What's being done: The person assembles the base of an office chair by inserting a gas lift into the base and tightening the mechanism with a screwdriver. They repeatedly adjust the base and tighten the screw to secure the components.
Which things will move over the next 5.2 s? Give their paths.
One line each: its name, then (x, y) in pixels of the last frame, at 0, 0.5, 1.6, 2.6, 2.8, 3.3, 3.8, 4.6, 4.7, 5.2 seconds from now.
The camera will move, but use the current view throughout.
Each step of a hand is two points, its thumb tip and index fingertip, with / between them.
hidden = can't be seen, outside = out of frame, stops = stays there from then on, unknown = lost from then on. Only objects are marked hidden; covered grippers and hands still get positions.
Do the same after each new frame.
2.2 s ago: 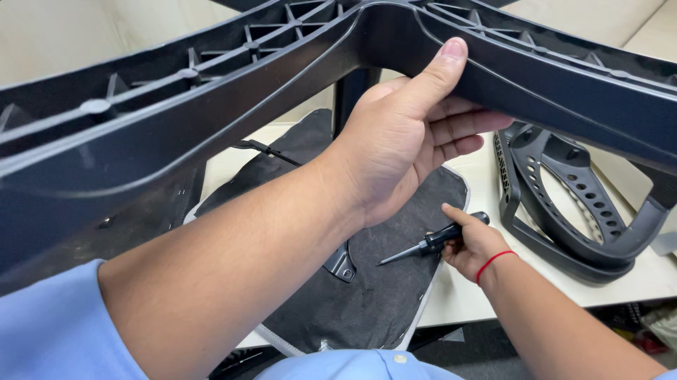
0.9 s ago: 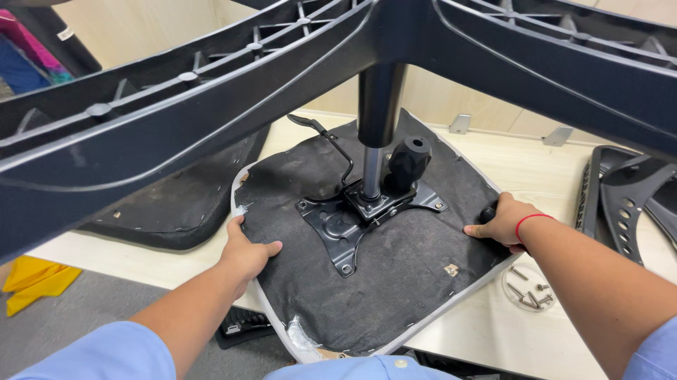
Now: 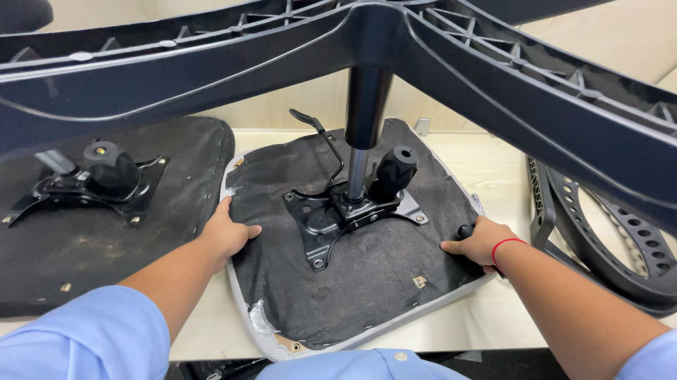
black chair seat with grey edge and metal mechanism: (351, 227) (336, 221) (394, 238) (409, 233) (364, 228) stops
black five-star chair base: (376, 26) (382, 24) (408, 21) (391, 32) (202, 109) stops
black-handled screwdriver: (471, 237) (457, 262) (463, 278) (468, 235) (465, 237) (467, 245) (471, 215) (453, 200) stops
small silver screw: (420, 218) (408, 228) (433, 238) (445, 240) (409, 239) (413, 236) (423, 241) stops
left hand: (258, 229)/(226, 198) (252, 207)/(235, 178) (481, 38)/(508, 57) (481, 44)/(498, 57) (405, 140)/(405, 146) (326, 263)/(306, 219) (337, 260)/(311, 224) unknown
right hand: (440, 248)/(475, 237) (422, 262)/(470, 258) (435, 289)/(482, 268) (454, 227)/(457, 211) (452, 246)/(467, 225) (449, 252)/(468, 242) (465, 187)/(469, 182) (462, 178)/(473, 166) stops

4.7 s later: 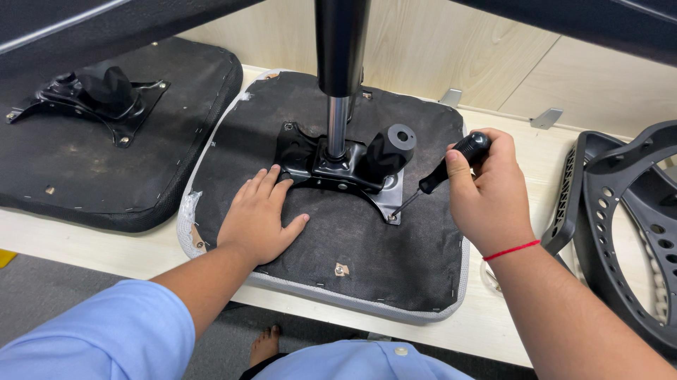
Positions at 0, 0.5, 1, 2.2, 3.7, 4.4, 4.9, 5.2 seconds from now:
black-handled screwdriver: (436, 177) (438, 180) (434, 180) (415, 174) (409, 178) (407, 179) (408, 176) (408, 170)
right hand: (451, 153)/(468, 139) (454, 157)/(470, 138) (448, 161)/(462, 138) (419, 143)/(416, 140) (417, 164)/(427, 136) (417, 173)/(420, 144) (426, 158)/(423, 136) (416, 156)/(419, 132)

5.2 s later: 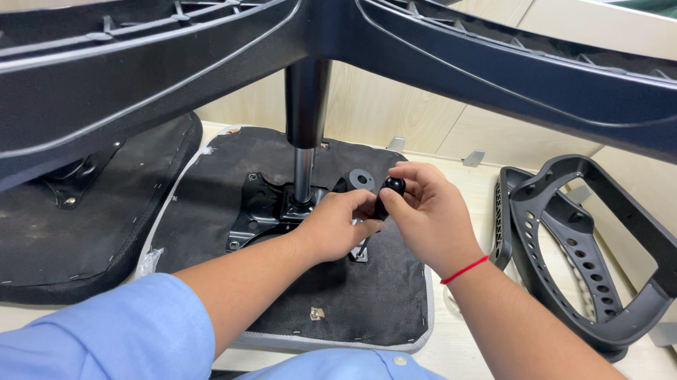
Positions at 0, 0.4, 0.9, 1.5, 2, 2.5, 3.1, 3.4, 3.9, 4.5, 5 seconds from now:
black-handled screwdriver: (380, 209) (374, 210) (374, 212) (375, 212) (377, 217) (379, 213) (370, 214) (362, 190) (311, 263) stops
left hand: (380, 228)/(379, 211) (375, 228)/(379, 211) (373, 222)/(377, 205) (379, 229)/(376, 206) (375, 238)/(368, 218) (383, 232)/(375, 214) (382, 237)/(372, 222) (367, 211)/(364, 202) (302, 274)/(298, 279) stops
right hand: (387, 196)/(386, 176) (381, 198)/(377, 176) (381, 192)/(378, 170) (376, 194)/(385, 178) (378, 194)/(387, 183) (378, 194)/(386, 181) (369, 193)/(371, 174) (408, 171)/(398, 169) (357, 250)/(368, 251) (354, 253)/(369, 258) (363, 249)/(371, 254)

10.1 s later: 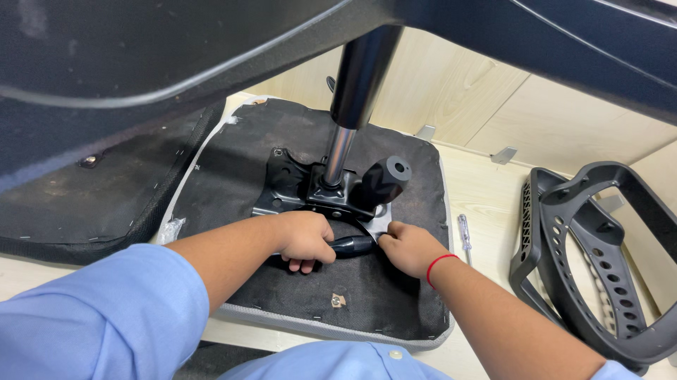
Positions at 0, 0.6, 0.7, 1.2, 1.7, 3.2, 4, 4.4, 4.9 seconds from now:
black chair seat with grey edge and metal mechanism: (322, 215) (322, 215) (322, 215) (322, 215) (322, 215) (334, 216) stops
black five-star chair base: (413, 5) (413, 5) (413, 5) (413, 5) (413, 5) outside (396, 8) (401, 3) (401, 3)
black-handled screwdriver: (335, 247) (334, 247) (334, 246) (334, 250) (384, 240) (408, 221) (404, 218) stops
small silver screw: (383, 235) (413, 240) (444, 242) (489, 295) hidden hidden hidden hidden hidden
left hand: (326, 259)/(321, 265) (326, 259)/(322, 265) (325, 259)/(322, 264) (324, 260)/(321, 265) (388, 249)/(377, 254) (275, 286)/(234, 207) unknown
right hand: (382, 237)/(384, 237) (421, 244)/(419, 248) (451, 247)/(447, 251) (498, 298)/(492, 296) (449, 232)/(445, 224) (393, 229)/(410, 221) (392, 222)/(407, 218) stops

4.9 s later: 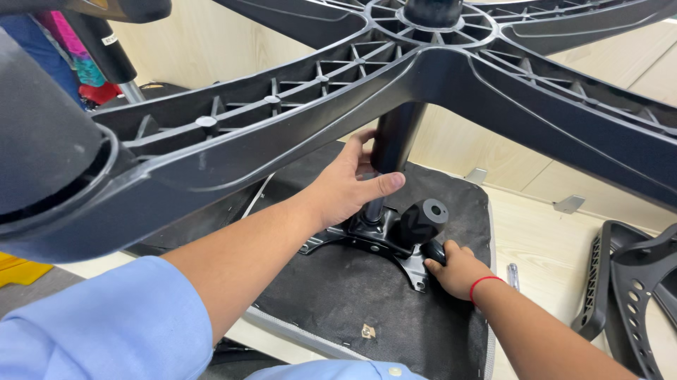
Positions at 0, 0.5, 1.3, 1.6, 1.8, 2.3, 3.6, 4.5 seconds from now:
black five-star chair base: (434, 65) (428, 66) (418, 69) (405, 64) (404, 63) (418, 59) (415, 53) (441, 59)
black-handled screwdriver: (439, 256) (437, 257) (439, 261) (437, 259) (436, 260) (438, 261) (443, 275) (439, 300)
left hand: (402, 178)/(377, 131) (421, 146)/(406, 124) (427, 140)/(426, 138) (425, 139)/(419, 134) (421, 139)/(414, 136) (426, 136)/(419, 133) (293, 272)/(234, 232) (296, 250)/(254, 209)
right hand: (426, 262)/(443, 257) (425, 262)/(442, 256) (426, 269)/(442, 255) (428, 268)/(444, 254) (426, 269)/(443, 253) (426, 269)/(443, 254) (431, 283)/(447, 268) (425, 305)/(447, 291)

